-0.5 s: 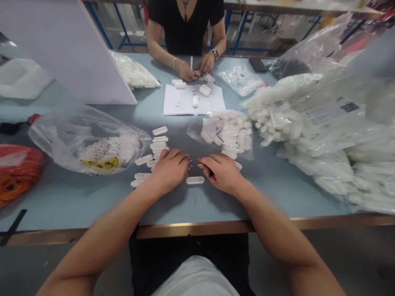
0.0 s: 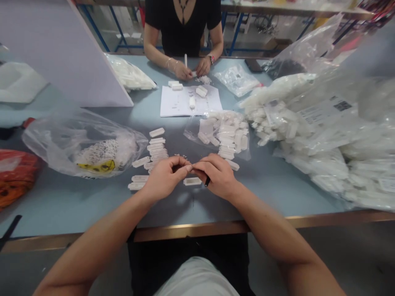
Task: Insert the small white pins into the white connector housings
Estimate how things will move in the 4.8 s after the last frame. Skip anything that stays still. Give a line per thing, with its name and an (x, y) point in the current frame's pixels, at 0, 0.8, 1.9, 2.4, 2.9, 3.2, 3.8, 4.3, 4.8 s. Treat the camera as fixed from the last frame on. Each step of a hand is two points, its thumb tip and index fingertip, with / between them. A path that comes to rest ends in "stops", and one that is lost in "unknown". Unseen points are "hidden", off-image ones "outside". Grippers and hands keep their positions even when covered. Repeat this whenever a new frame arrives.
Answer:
thin black hand tool: (207, 181) (211, 179) (212, 178) (210, 176) (215, 184) (212, 190) (213, 177) (207, 174) (210, 179)
left hand: (191, 166)/(190, 169) (191, 186)/(191, 177) (193, 184)/(192, 178) (194, 184)/(191, 181) (193, 184)/(190, 180) (193, 184)/(188, 180) (186, 168)/(186, 169) (190, 164)/(189, 165) (192, 167)/(195, 172)
right hand: (195, 169)/(193, 170) (211, 175)/(202, 179) (209, 177)/(203, 180) (211, 177)/(204, 180) (211, 178)/(204, 180) (208, 181)/(203, 181) (210, 167)/(201, 168) (198, 168)/(195, 169) (198, 170)/(194, 169)

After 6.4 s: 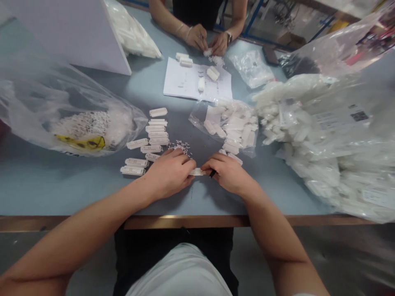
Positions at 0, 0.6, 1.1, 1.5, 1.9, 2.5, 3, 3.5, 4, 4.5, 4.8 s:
thin black hand tool: (212, 173) (216, 169) (211, 181) (201, 162) (198, 160) (210, 161) (213, 162) (213, 166) (210, 169) (211, 169) (212, 166)
right hand: (212, 170)/(204, 173) (209, 168)/(205, 167) (210, 173)/(202, 174) (201, 159)/(195, 159) (201, 160)/(198, 160) (216, 163)/(202, 161) (215, 163)/(205, 162) (216, 165)/(204, 168) (213, 166)/(201, 170) (211, 169)/(203, 171) (208, 168)/(204, 169)

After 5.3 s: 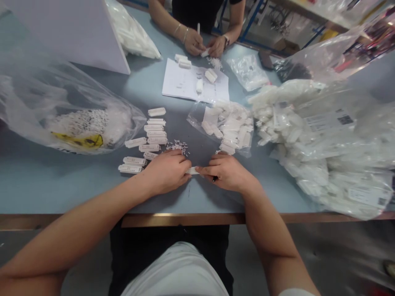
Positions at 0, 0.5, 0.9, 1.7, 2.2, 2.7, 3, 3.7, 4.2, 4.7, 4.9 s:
thin black hand tool: (215, 178) (199, 162) (201, 166) (206, 177) (204, 178) (209, 180) (209, 178) (196, 158) (204, 158) (207, 177) (207, 177)
right hand: (206, 172)/(196, 171) (200, 157)/(190, 155) (195, 153)/(193, 154) (204, 165)/(199, 167) (203, 166)/(199, 168) (205, 169)/(195, 167) (202, 167)/(195, 166) (197, 155)/(194, 156) (209, 161)/(202, 161) (205, 164)/(199, 167) (204, 164)/(198, 167)

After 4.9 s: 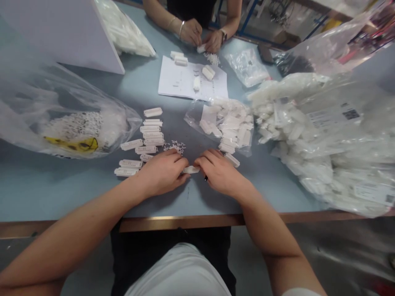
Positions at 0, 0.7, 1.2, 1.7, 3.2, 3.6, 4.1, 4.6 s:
thin black hand tool: (206, 178) (203, 176) (205, 184) (199, 163) (210, 162) (208, 169) (206, 166) (203, 167)
right hand: (202, 165)/(197, 168) (203, 166)/(196, 167) (203, 173)/(192, 171) (200, 158)/(191, 157) (211, 158)/(197, 156) (201, 165)/(194, 167) (196, 167)/(193, 171) (197, 171)/(195, 173)

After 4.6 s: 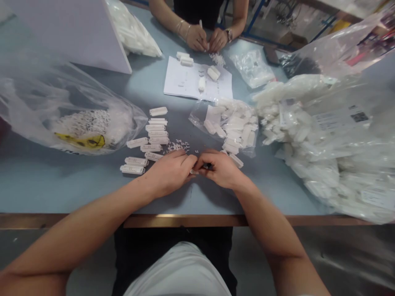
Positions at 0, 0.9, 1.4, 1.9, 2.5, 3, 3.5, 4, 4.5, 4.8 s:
white connector housing: (194, 171) (191, 166) (195, 165) (192, 164) (191, 165) (193, 165) (194, 166) (193, 165) stops
thin black hand tool: (207, 166) (204, 180) (203, 157) (202, 164) (201, 175) (206, 179) (207, 158) (205, 158) (208, 174) (206, 173)
left hand: (194, 173)/(191, 167) (189, 168)/(187, 163) (190, 169)/(187, 164) (190, 168)/(186, 162) (191, 169)/(188, 161) (189, 168)/(188, 160) (189, 170)/(186, 165) stops
right hand: (201, 170)/(199, 172) (200, 171)/(194, 169) (202, 151)/(199, 154) (203, 160)/(198, 162) (200, 163)/(199, 166) (202, 168)/(195, 166) (209, 153)/(198, 151) (207, 151)/(201, 152) (209, 163)/(202, 164) (208, 162)/(200, 163)

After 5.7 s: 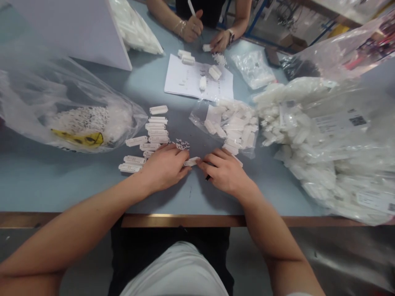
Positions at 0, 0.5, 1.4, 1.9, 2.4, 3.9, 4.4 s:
white connector housing: (192, 162) (194, 173) (194, 171) (194, 171) (194, 169) stops
thin black hand tool: (208, 177) (196, 162) (205, 158) (210, 160) (220, 155) (207, 174) (210, 172)
left hand: (189, 166)/(184, 162) (188, 177)/(185, 171) (189, 175)/(185, 170) (190, 175)/(185, 169) (189, 173)/(185, 168) stops
right hand: (207, 167)/(197, 163) (198, 155)/(187, 152) (208, 154)/(202, 155) (210, 153)/(204, 154) (219, 155)/(211, 151) (208, 165)/(199, 167) (211, 164)/(201, 167)

